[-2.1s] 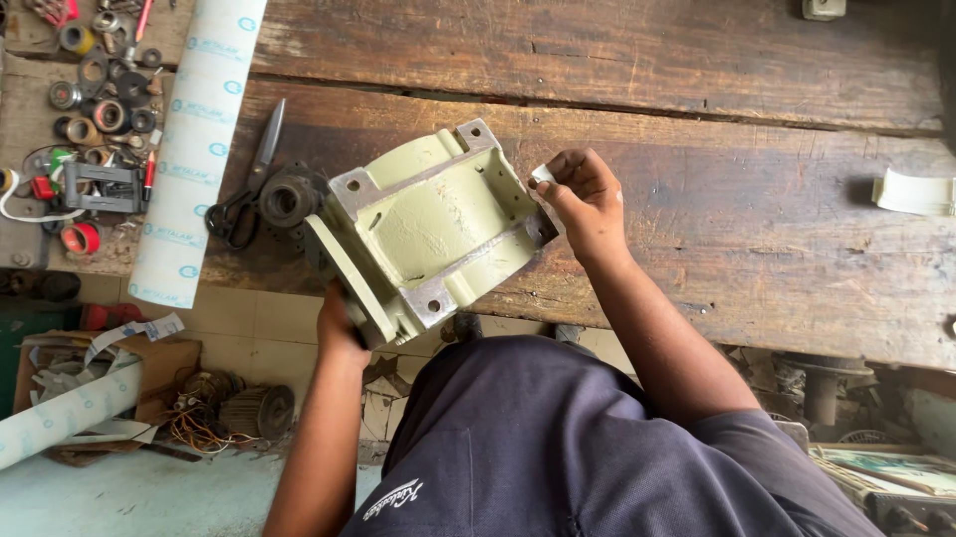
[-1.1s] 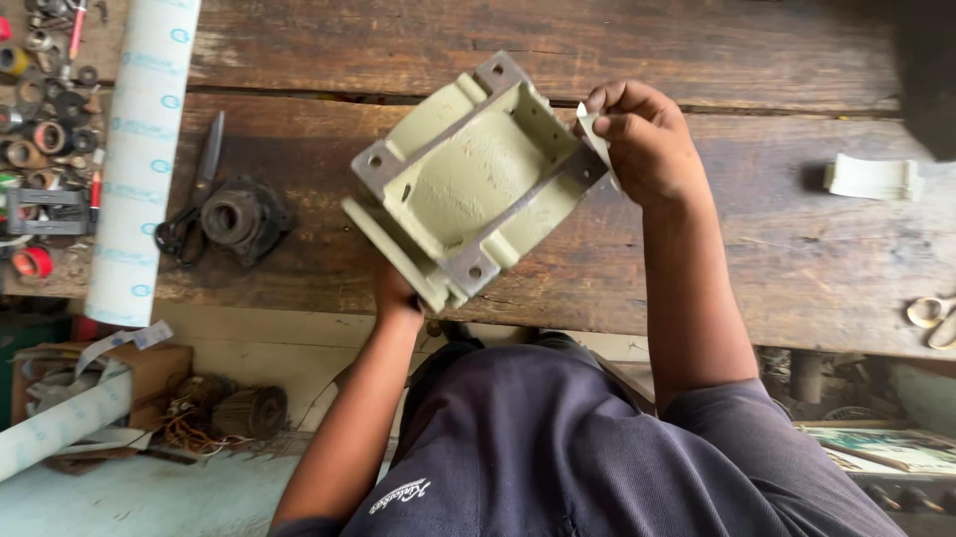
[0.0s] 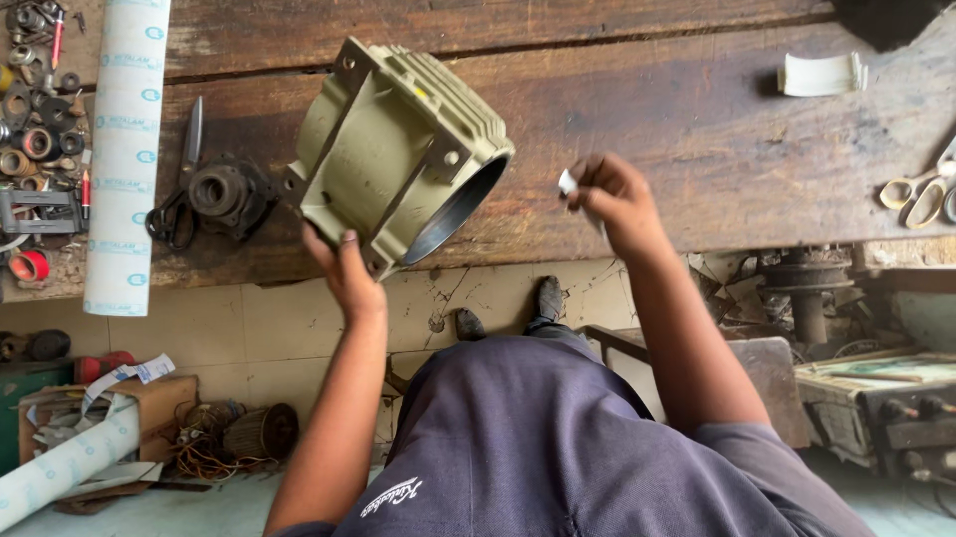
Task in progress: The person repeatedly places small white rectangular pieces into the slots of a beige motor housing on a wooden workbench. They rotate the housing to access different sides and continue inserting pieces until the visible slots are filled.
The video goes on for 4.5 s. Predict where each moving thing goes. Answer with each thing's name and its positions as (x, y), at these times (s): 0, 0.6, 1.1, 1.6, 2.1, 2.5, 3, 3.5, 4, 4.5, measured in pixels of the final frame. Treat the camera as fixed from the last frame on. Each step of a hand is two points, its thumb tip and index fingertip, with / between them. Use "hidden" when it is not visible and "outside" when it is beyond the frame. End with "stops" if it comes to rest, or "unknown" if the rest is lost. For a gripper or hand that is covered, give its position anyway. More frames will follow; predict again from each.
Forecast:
beige motor housing: (397, 155) (397, 161) (397, 161) (397, 161) (397, 161) (397, 152) (415, 127) (427, 95) (427, 100) (428, 105)
small white insulation strip: (572, 186) (495, 275) (493, 297) (524, 295) (511, 293) (505, 247) (487, 199) (479, 183) hidden hidden
left hand: (349, 233)/(304, 215) (368, 286)/(320, 252) (479, 299)/(480, 291) (503, 308)/(502, 283) (500, 297)/(497, 281) (427, 256)/(399, 204) (455, 206)/(465, 156) (450, 196)/(460, 184) (450, 202)/(463, 192) (460, 203)/(473, 195)
right hand: (576, 195)/(576, 182) (485, 280)/(491, 257) (493, 310)/(493, 288) (519, 313)/(518, 284) (512, 305)/(510, 284) (495, 251)/(500, 237) (479, 203)/(488, 185) (472, 193)/(484, 170) (467, 182)/(480, 167) (474, 176)/(487, 167)

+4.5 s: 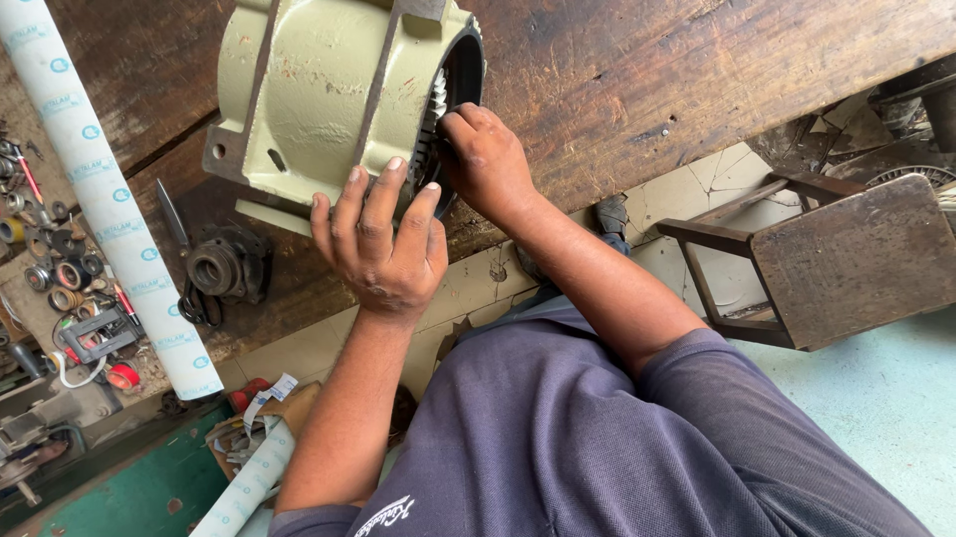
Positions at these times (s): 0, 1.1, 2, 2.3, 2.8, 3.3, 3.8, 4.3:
left hand: (422, 202)/(431, 188) (415, 210)/(423, 201) (412, 218)/(420, 205) (406, 219)/(416, 210) (410, 216)/(416, 204) (414, 212)/(418, 199) (412, 219)/(416, 206) (412, 223)/(415, 210)
right hand: (441, 146)/(450, 132) (447, 170)/(445, 149) (460, 172)/(457, 159) (450, 174)/(444, 160) (475, 174)/(465, 157) (454, 165)/(444, 146) (450, 153)/(454, 143) (444, 153)/(445, 144)

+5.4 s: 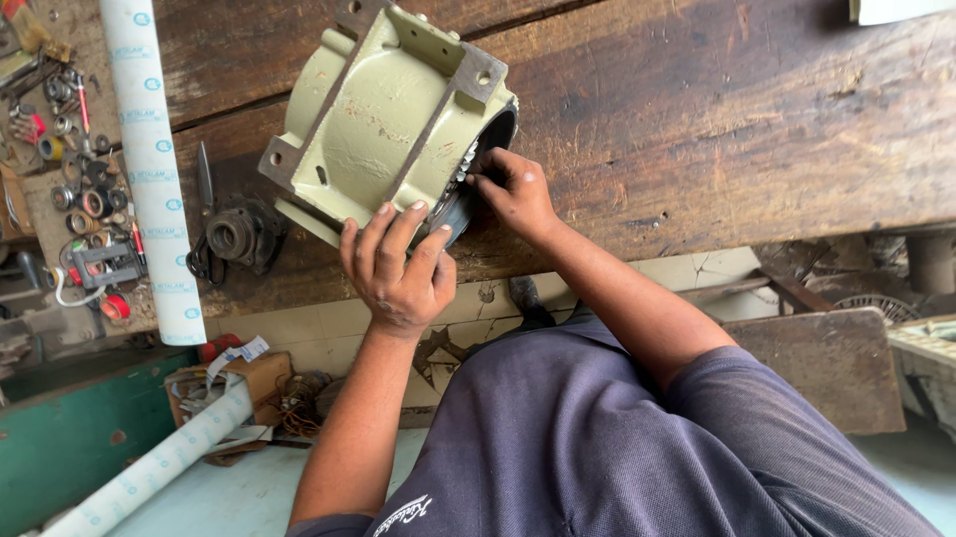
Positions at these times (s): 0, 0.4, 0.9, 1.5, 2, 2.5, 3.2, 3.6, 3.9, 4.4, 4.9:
beige motor housing: (382, 128) (367, 142) (379, 148) (376, 152) (363, 157) stops
left hand: (437, 242)/(444, 232) (495, 238)/(481, 200) (405, 246)/(362, 171) (433, 210)/(375, 138) (442, 181)/(362, 113) stops
right hand: (472, 177)/(480, 171) (462, 133)/(460, 121) (495, 223)/(517, 152) (497, 211)/(502, 196) (460, 175)/(455, 161) (454, 175)/(453, 162) (452, 173)/(453, 160) (451, 183)/(453, 159) (449, 188)/(450, 163) (451, 186)/(450, 160) (452, 177)/(449, 155)

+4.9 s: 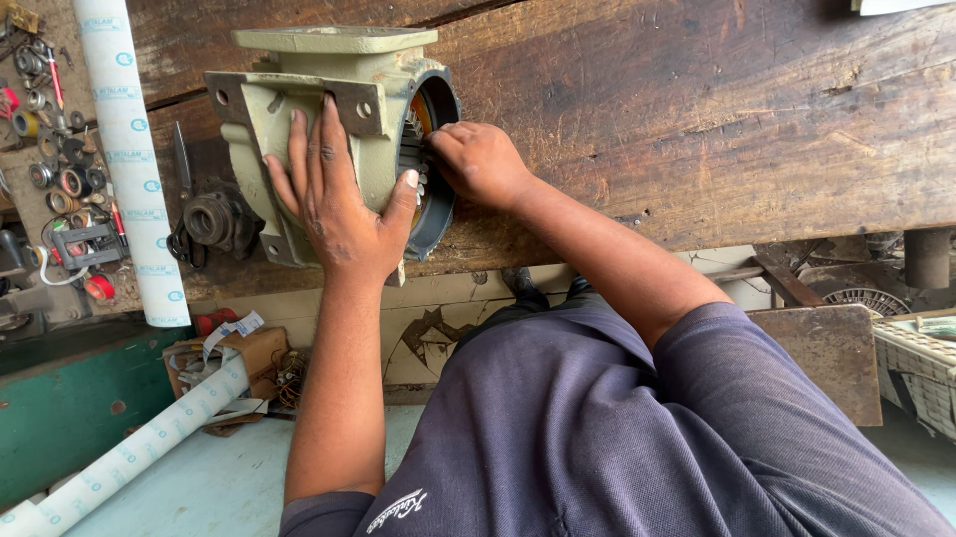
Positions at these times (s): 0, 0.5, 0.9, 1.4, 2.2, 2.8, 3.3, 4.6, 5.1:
beige motor housing: (327, 145) (348, 139) (347, 163) (349, 179) (346, 161) (351, 166) (351, 167) (351, 164) (336, 166)
left hand: (413, 173)/(328, 105) (394, 220)/(346, 120) (287, 250)/(302, 201) (320, 212)/(250, 174) (317, 189)/(254, 149) (317, 196)/(255, 156) (315, 195)/(253, 156) (317, 195)/(255, 156) (307, 199)/(275, 174)
right hand: (436, 163)/(433, 140) (512, 125)/(516, 122) (500, 122)/(503, 105) (459, 186)/(462, 170) (448, 192)/(449, 170) (444, 182)/(449, 171) (442, 183)/(449, 174) (467, 185)/(471, 167) outside

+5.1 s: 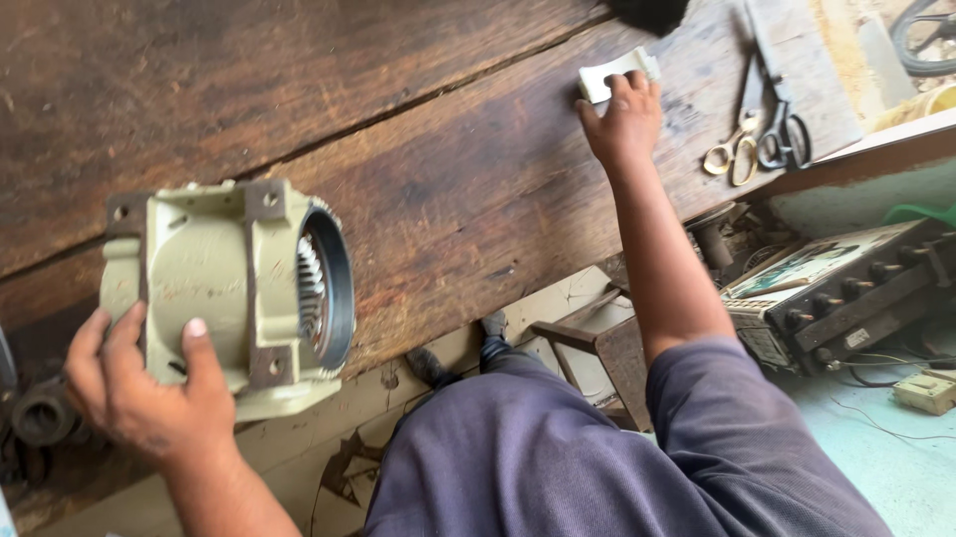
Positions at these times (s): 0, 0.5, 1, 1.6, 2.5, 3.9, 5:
beige motor housing: (224, 298) (190, 310) stops
small white insulation strip: hidden (582, 81) (495, 177) (392, 327) (403, 325) (407, 333) (410, 354)
left hand: (193, 343)/(150, 328) (323, 352)/(274, 301) (397, 312)/(382, 273) (388, 331)/(378, 316) (392, 325)/(385, 317) (397, 335)/(399, 330) (398, 352)/(396, 347)
right hand: (575, 96)/(606, 72) (568, 86)/(579, 83) (506, 208)/(504, 199) (411, 345)/(378, 317) (418, 341)/(391, 314) (419, 347)/(396, 321) (420, 378)/(397, 341)

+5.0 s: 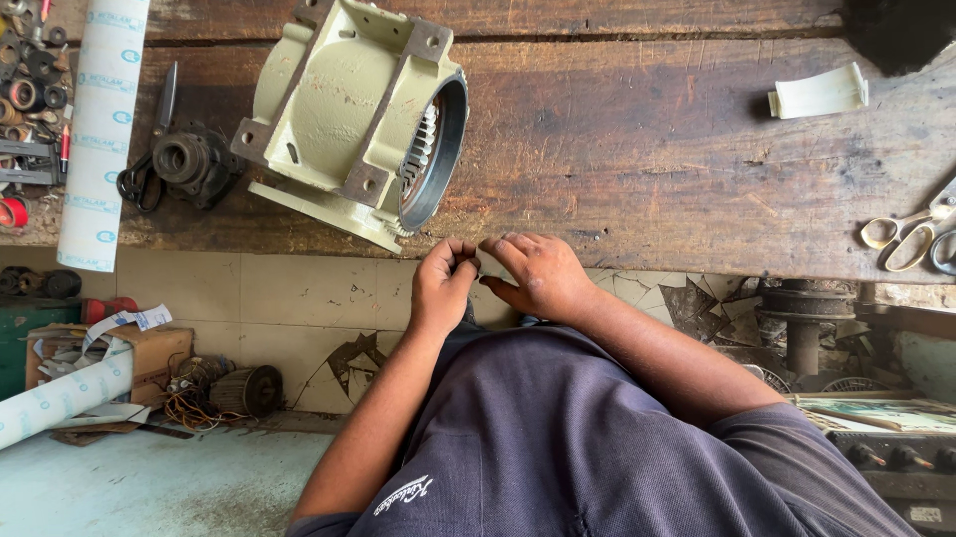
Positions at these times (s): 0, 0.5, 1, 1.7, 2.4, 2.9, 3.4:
small white insulation strip: (487, 264) (492, 265) (493, 263) (504, 246) (491, 243) (499, 243) (498, 234)
left hand: (475, 260)/(476, 254) (475, 260)/(473, 256) (473, 256)/(471, 250) (478, 261)/(477, 235) (469, 243)/(469, 237) (475, 235)/(475, 228) (473, 230)/(474, 225)
right hand: (487, 285)/(486, 243) (490, 284)/(488, 245) (487, 278)/(488, 246) (495, 265)/(499, 225) (489, 260)/(490, 224) (490, 259)/(493, 221) (495, 250)/(498, 221)

